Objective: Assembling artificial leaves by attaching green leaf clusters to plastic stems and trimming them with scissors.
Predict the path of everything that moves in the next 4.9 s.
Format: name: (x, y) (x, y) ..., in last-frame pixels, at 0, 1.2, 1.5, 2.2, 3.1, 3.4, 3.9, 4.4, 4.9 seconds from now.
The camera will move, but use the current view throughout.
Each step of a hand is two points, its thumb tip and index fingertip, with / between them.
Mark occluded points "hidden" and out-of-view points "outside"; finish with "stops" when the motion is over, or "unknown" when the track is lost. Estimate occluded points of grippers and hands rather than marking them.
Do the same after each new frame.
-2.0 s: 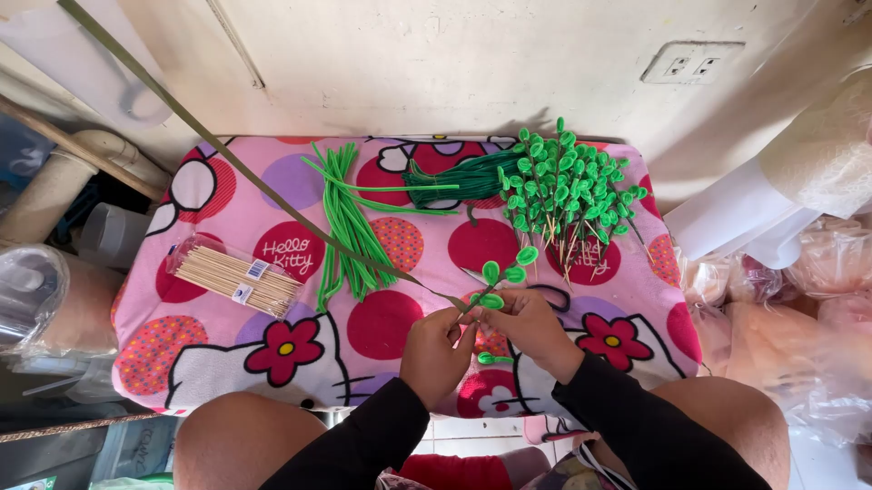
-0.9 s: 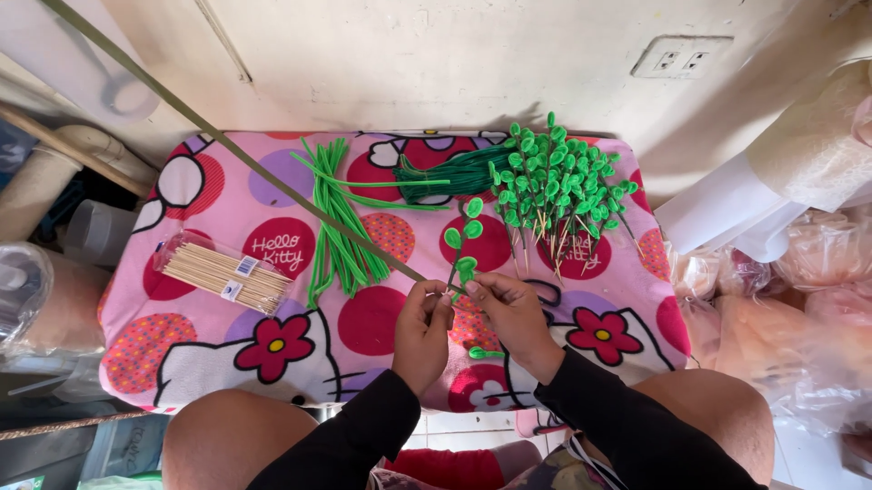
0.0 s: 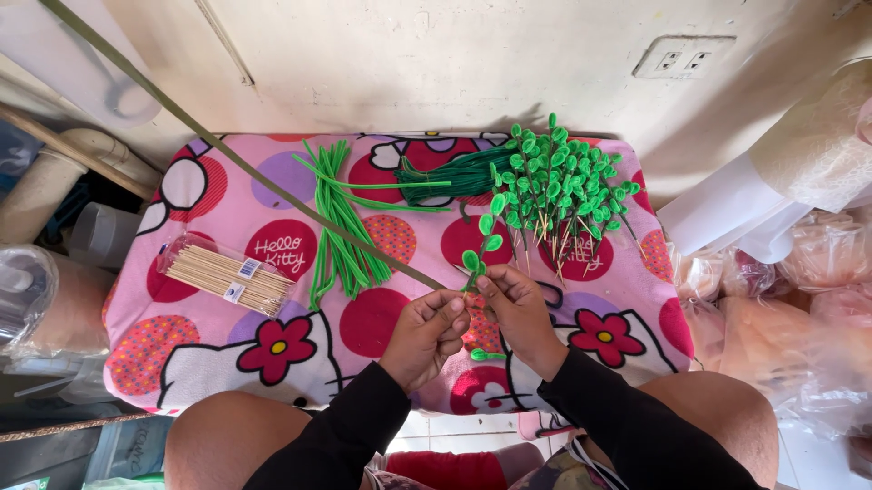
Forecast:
long olive floral tape strip: (245, 166) (254, 154) (254, 160) (251, 163) (255, 157) (256, 159) (254, 176) (257, 170) (263, 171)
right hand: (479, 277)/(473, 277) (480, 284)/(471, 285) (479, 282)/(470, 283) (476, 284)/(469, 291) (470, 290)/(465, 297) (468, 292)/(463, 303) (463, 306)/(462, 308) (461, 294)/(466, 301) (464, 298)/(464, 304)

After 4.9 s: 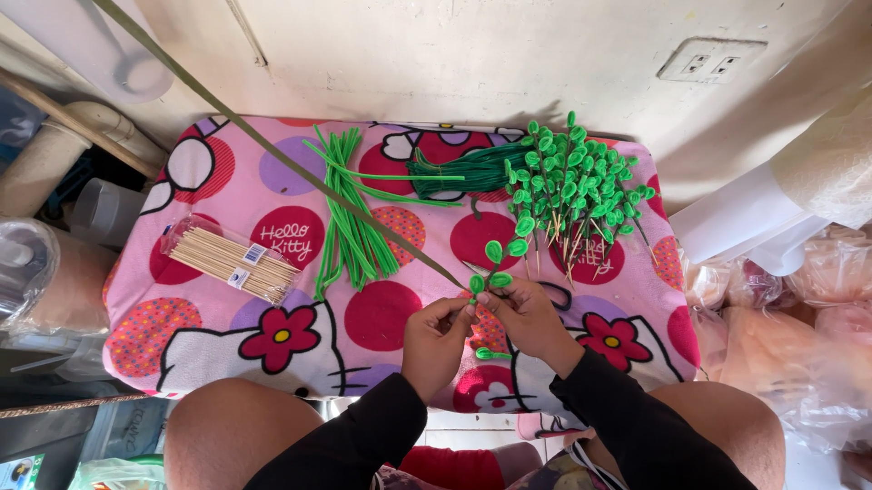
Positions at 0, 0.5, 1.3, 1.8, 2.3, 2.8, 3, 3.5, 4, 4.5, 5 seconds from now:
stem with green pipe-cleaner leaves: (497, 265) (510, 268) (509, 261) (523, 270) (517, 259) (491, 246) (487, 240) (500, 253) (510, 260) (493, 250) (486, 259)
long olive floral tape strip: (278, 154) (283, 154) (280, 152) (287, 144) (287, 140) (265, 141) (268, 135) (274, 130) stops
left hand: (472, 307)/(480, 306) (478, 305)/(487, 313) (480, 306)/(491, 315) (489, 323)/(497, 328) (483, 311)/(490, 319) (469, 297)/(479, 299) (465, 295)/(482, 302) (484, 321)/(484, 320) (486, 321)/(510, 333) (492, 318)/(500, 313) (472, 308)/(479, 300)
right hand: (476, 295)/(475, 301) (479, 300)/(482, 305) (491, 299)/(472, 296) (497, 319)/(487, 316) (491, 305)/(485, 312) (484, 285)/(473, 290) (486, 289)/(472, 282) (487, 301)/(486, 310) (488, 313)/(492, 326) (491, 298)/(483, 307) (483, 311)/(482, 309)

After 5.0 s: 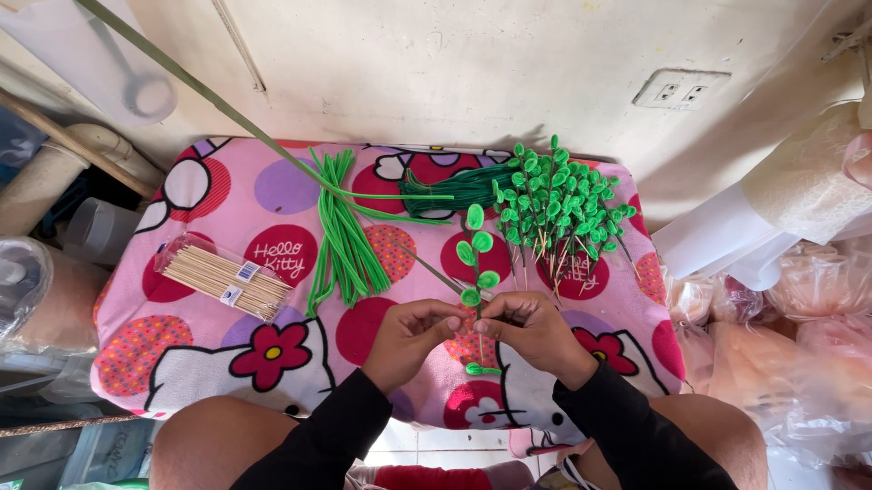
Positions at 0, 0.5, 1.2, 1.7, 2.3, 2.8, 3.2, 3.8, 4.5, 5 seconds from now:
stem with green pipe-cleaner leaves: (476, 272) (453, 283) (460, 294) (476, 267) (437, 252) (467, 268) (480, 289) (485, 296) (482, 296) (468, 284)
long olive floral tape strip: (278, 150) (274, 156) (262, 151) (270, 152) (242, 198) (268, 175) (270, 175) (275, 185) stops
single green pipe-cleaner leaf: (480, 369) (480, 369) (480, 369) (480, 369) (473, 364) (471, 328) (472, 322) (477, 320) (479, 322) (480, 330)
left hand: (462, 320)/(469, 312) (462, 321)/(459, 314) (458, 333)/(457, 327) (479, 346)/(477, 338) (449, 309)/(444, 306) (443, 313)/(449, 318) (469, 335)/(462, 340) (468, 333)/(466, 338) (474, 337)/(474, 338) (474, 341)/(475, 343)
right hand: (472, 324)/(472, 321) (460, 343)/(460, 345) (458, 354)/(461, 370) (472, 319)/(467, 323) (483, 365)/(470, 351) (481, 333)/(470, 321) (477, 322)/(474, 313) (471, 328)/(469, 331) (478, 328)/(475, 322) (480, 340)/(469, 313)

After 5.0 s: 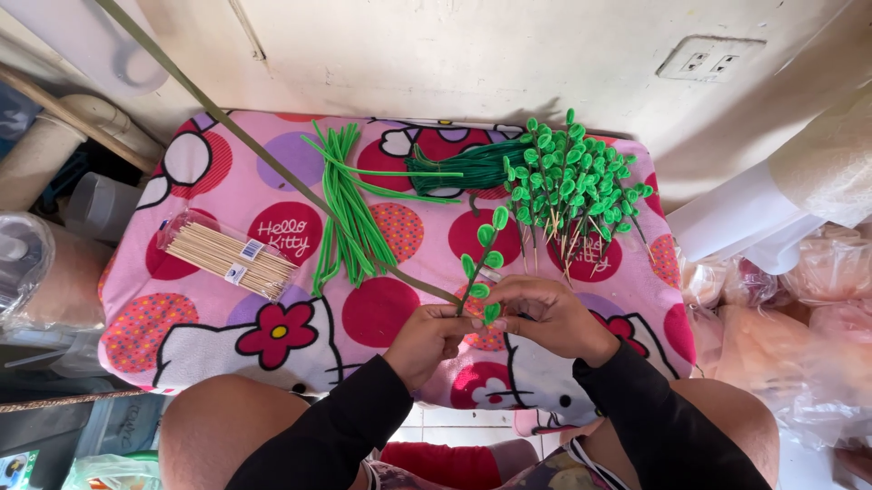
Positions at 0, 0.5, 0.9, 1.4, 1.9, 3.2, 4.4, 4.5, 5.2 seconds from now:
stem with green pipe-cleaner leaves: (478, 267) (492, 271) (495, 269) (531, 289) (490, 243) (490, 243) (497, 249) stops
long olive floral tape strip: (272, 161) (272, 165) (274, 166) (283, 162) (296, 130) (283, 128) (266, 129) stops
single green pipe-cleaner leaf: (490, 314) (494, 331) (501, 315) (472, 297) (486, 270) (474, 291) stops
left hand: (483, 325)/(484, 327) (488, 341)/(489, 343) (485, 322)/(483, 337) (497, 339)/(486, 357) (464, 295)/(481, 310) (463, 295)/(483, 294) (461, 299)/(472, 308) (463, 299)/(475, 306) (471, 302)/(482, 305)
right hand: (489, 325)/(479, 297) (496, 348)/(488, 340) (500, 319)/(492, 311) (475, 288)/(460, 287) (487, 270)/(477, 267) (485, 288)/(474, 293) (474, 291)/(467, 295) stops

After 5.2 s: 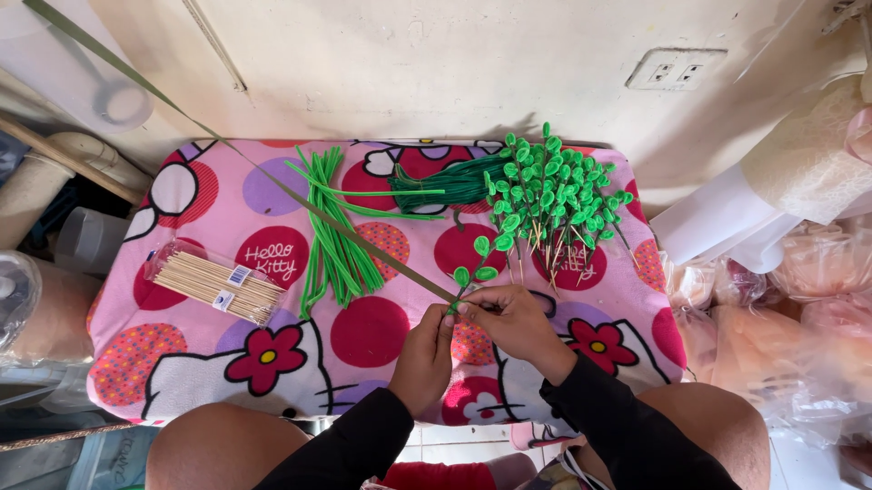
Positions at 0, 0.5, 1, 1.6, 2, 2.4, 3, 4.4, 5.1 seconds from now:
stem with green pipe-cleaner leaves: (481, 263) (474, 252) (487, 262) (484, 266) (479, 265) (464, 257) (472, 256) (497, 262) (504, 268)
single green pipe-cleaner leaf: (454, 306) (453, 299) (459, 307) (458, 319) (449, 304) (454, 297) (473, 303) (461, 292) (461, 290)
left hand: (453, 317)/(465, 319) (437, 307)/(455, 322) (467, 328)/(474, 329) (461, 332)/(468, 346) (458, 325)/(458, 326) (459, 323)/(471, 338) (461, 327)/(462, 321) (456, 316)/(461, 319) (454, 320)/(459, 302)
right hand: (458, 306)/(451, 309) (456, 307)/(454, 313) (466, 312)/(466, 316) (467, 321)/(465, 323) (457, 311)/(455, 320) (466, 312)/(455, 305) (466, 312)/(461, 317) (469, 310)/(460, 303) (461, 305)/(455, 314)

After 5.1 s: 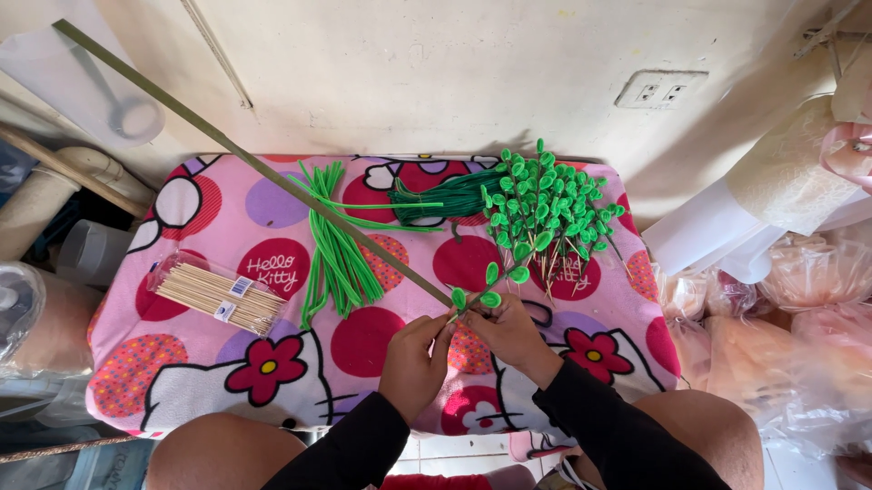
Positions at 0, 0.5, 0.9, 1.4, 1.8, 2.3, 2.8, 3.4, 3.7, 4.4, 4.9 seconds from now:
stem with green pipe-cleaner leaves: (501, 276) (484, 264) (481, 263) (501, 277) (493, 276) (479, 262) (471, 254) (476, 258) (475, 256) (466, 257) (464, 257)
long olive floral tape strip: (253, 162) (252, 160) (250, 179) (247, 178) (246, 180) (248, 176) (251, 166) (258, 168) (257, 168) (261, 163) (256, 171)
single green pipe-cleaner leaf: (459, 298) (450, 310) (473, 306) (478, 308) (470, 292) (471, 297) (472, 302) (467, 309) (472, 293) (454, 295) (450, 302)
left hand: (453, 327)/(458, 310) (442, 323)/(451, 326) (454, 326)/(458, 359) (447, 320)/(452, 329) (455, 324)/(468, 337) (460, 324)/(469, 326) (465, 336)/(465, 331) (477, 348)/(472, 336) (467, 341)/(472, 342) (470, 348)/(465, 348) (464, 342)/(479, 359)
right hand: (459, 312)/(454, 322) (456, 312)/(450, 317) (462, 323)/(444, 325) (462, 312)/(447, 307) (470, 316)/(459, 313) (462, 308)/(453, 314) (461, 318)/(452, 319) (460, 326)/(469, 328) (457, 323)/(464, 332) (460, 326)/(460, 334) (461, 334)/(463, 348)

